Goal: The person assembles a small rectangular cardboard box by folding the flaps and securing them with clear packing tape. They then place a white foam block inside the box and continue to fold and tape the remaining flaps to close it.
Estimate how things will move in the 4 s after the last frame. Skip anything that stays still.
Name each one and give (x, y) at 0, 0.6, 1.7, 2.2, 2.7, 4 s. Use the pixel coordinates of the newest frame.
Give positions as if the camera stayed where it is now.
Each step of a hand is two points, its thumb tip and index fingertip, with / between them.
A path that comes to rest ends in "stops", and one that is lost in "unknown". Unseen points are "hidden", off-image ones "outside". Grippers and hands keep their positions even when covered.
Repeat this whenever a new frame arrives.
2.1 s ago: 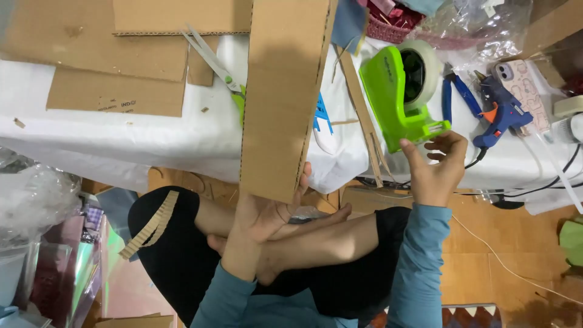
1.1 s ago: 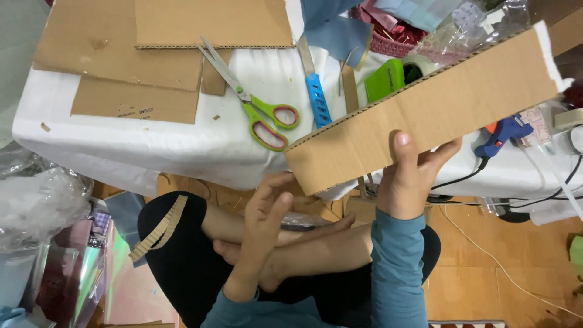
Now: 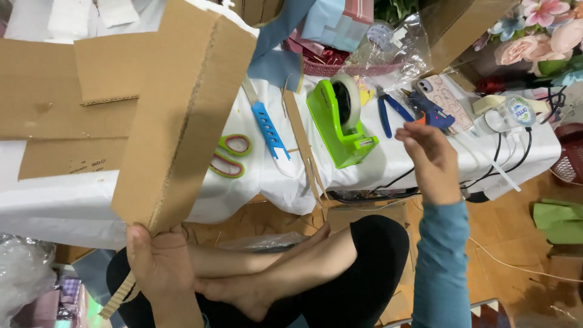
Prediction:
long cardboard box with white foam end: (187, 114) (223, 192) (405, 193) (400, 193) (402, 182) (421, 188)
strip of clear tape: hidden (369, 116) (388, 147) (395, 191) (393, 295) (352, 183)
left hand: (134, 229)/(135, 199) (133, 298)/(146, 253) (352, 197)/(355, 199) (336, 183)/(338, 199) (336, 179)/(329, 168) (338, 180)/(331, 171)
right hand: (404, 140)/(403, 128) (376, 114)/(389, 96) (403, 150)/(411, 138) (404, 192)/(415, 173) outside/(423, 308) (353, 206)/(358, 204)

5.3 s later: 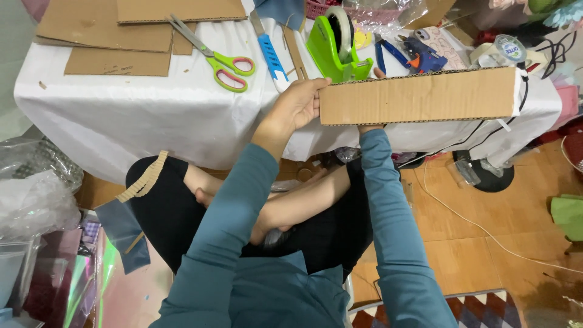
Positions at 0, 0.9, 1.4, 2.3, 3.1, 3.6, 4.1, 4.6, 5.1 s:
long cardboard box with white foam end: (419, 97) (363, 123) (364, 119) (379, 130) (376, 136) (377, 134) (371, 118) (376, 148) (369, 169)
strip of clear tape: (352, 102) (347, 84) (343, 73) (343, 92) (341, 98) (340, 99) (342, 111) (345, 126) (346, 143)
left hand: (331, 80)/(332, 87) (311, 87)/(313, 94) (321, 88)/(309, 107) (320, 97)/(326, 103) (318, 99)/(325, 103) (325, 98)/(328, 104) (329, 87)/(335, 86) (326, 122)/(334, 118) (322, 146)/(329, 147)
right hand: (345, 137)/(342, 136) (341, 161)/(336, 151) (344, 58)/(344, 80) (343, 76)/(356, 68) (358, 92)/(353, 71) (356, 75)/(360, 69) (346, 64)/(362, 52) (350, 94)/(364, 79) (338, 125)/(351, 106)

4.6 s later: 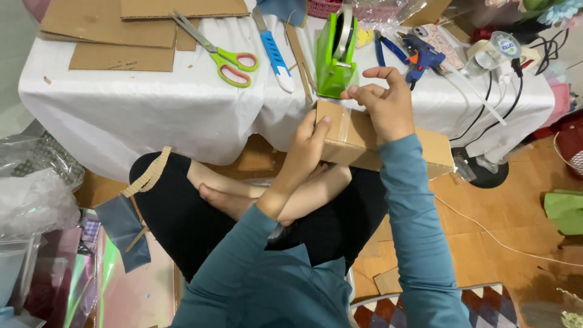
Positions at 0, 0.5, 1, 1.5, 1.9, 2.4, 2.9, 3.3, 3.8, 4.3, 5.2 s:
long cardboard box with white foam end: (376, 141) (369, 162) (372, 163) (377, 161) (376, 158) (373, 154) (371, 147) (374, 175) (372, 179) (375, 173) (372, 158)
strip of clear tape: (345, 120) (346, 138) (346, 144) (340, 143) (335, 143) (339, 132) (343, 121) (342, 141) (336, 159) (341, 154) (342, 147)
left hand: (327, 117)/(334, 113) (323, 141)/(329, 141) (322, 140)/(331, 137) (321, 139)/(330, 134) (333, 103)/(330, 129) (325, 123)/(324, 138) (327, 121)/(324, 143) (325, 151)/(321, 176) (319, 162)/(314, 185) (327, 159)/(315, 181) (331, 158)/(317, 165)
right hand: (350, 89)/(363, 75) (339, 120)/(351, 101) (340, 125)/(351, 106) (338, 156)/(362, 114) (349, 177)/(349, 132) (335, 139)/(349, 111) (345, 61)/(343, 70) (341, 100)/(340, 107) (335, 118)/(334, 121) (338, 118)/(338, 118) (335, 117)/(335, 132)

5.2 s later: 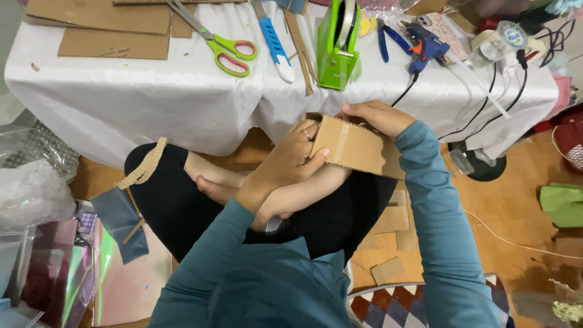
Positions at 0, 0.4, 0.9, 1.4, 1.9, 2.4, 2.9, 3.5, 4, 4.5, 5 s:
long cardboard box with white foam end: (373, 151) (361, 125) (360, 132) (347, 120) (348, 120) (349, 117) (344, 113) (341, 111) (347, 116) (349, 115) (348, 121)
blue utility knife: (271, 39) (271, 39) (271, 39) (271, 39) (271, 39) (271, 39) (271, 39) (268, 36) (327, 40) (368, 112) (373, 110)
strip of clear tape: (343, 139) (338, 99) (337, 99) (337, 91) (323, 109) (328, 113) (323, 114) (320, 109) stops
left hand: (331, 151)/(317, 158) (317, 145)/(306, 140) (318, 119)/(313, 119) (315, 113)/(305, 125) (316, 114)/(307, 129) (316, 118)/(316, 130) (310, 115)/(313, 125) (309, 118)/(309, 130) (307, 122)/(316, 123) (308, 120)/(317, 120) (313, 125)/(307, 129)
right hand: (335, 109)/(335, 123) (338, 106)/(342, 98) (330, 105)/(340, 106) (332, 100)/(334, 101) (332, 102)/(332, 101) (333, 103)/(334, 101) (327, 101)/(341, 102) (266, 65)/(274, 34) (346, 67)/(338, 52) (393, 129)/(374, 100) (402, 126)/(379, 100)

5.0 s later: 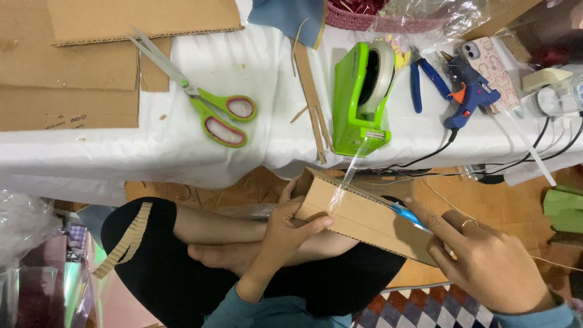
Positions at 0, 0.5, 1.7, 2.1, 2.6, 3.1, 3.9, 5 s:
long cardboard box with white foam end: (372, 219) (365, 214) (228, 199) (216, 229) (242, 248) (242, 254) (352, 180) (284, 150)
blue utility knife: (404, 212) (401, 205) (296, 132) (263, 79) (258, 88) stops
strip of clear tape: (339, 196) (341, 195) (160, 200) (149, 221) hidden hidden hidden hidden
left hand: (328, 220)/(320, 220) (330, 214)/(323, 220) (159, 224)/(157, 214) (133, 246)/(134, 246) (181, 224)/(180, 215) (185, 215)/(186, 204) (212, 173)/(236, 156) (261, 213)/(242, 162)
right hand: (438, 235)/(413, 198) (439, 232)/(411, 189) (316, 166)/(318, 150) (285, 112)/(281, 93) (203, 245)/(206, 185) (241, 214)/(221, 184) (341, 229)/(341, 182) (278, 196)/(299, 152)

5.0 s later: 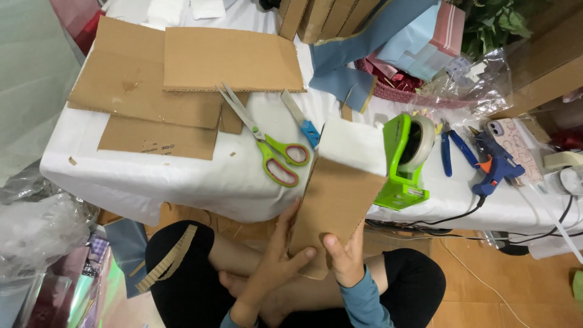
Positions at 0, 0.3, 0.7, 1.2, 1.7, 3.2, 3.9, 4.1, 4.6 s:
long cardboard box with white foam end: (337, 196) (291, 231) (327, 234) (332, 230) (347, 246) (319, 238) (309, 241) (304, 240) (311, 248)
blue hot glue gun: (496, 165) (496, 165) (496, 165) (496, 165) (496, 165) (504, 173) (507, 175) (493, 173) (493, 173)
left hand: (314, 249)/(298, 201) (298, 247)/(266, 178) (345, 267)/(315, 205) (347, 262)/(320, 200) (363, 258)/(353, 216) (312, 220)/(308, 197) (302, 219)/(299, 197) (303, 224)/(297, 199) (310, 293)/(288, 202)
right hand: (329, 236)/(347, 199) (306, 268)/(323, 205) (368, 228)/(336, 194) (387, 230)/(356, 189) (390, 233)/(361, 213) (483, 190)/(502, 195) (489, 202)/(541, 193) (461, 238)/(474, 226) (314, 284)/(332, 222)

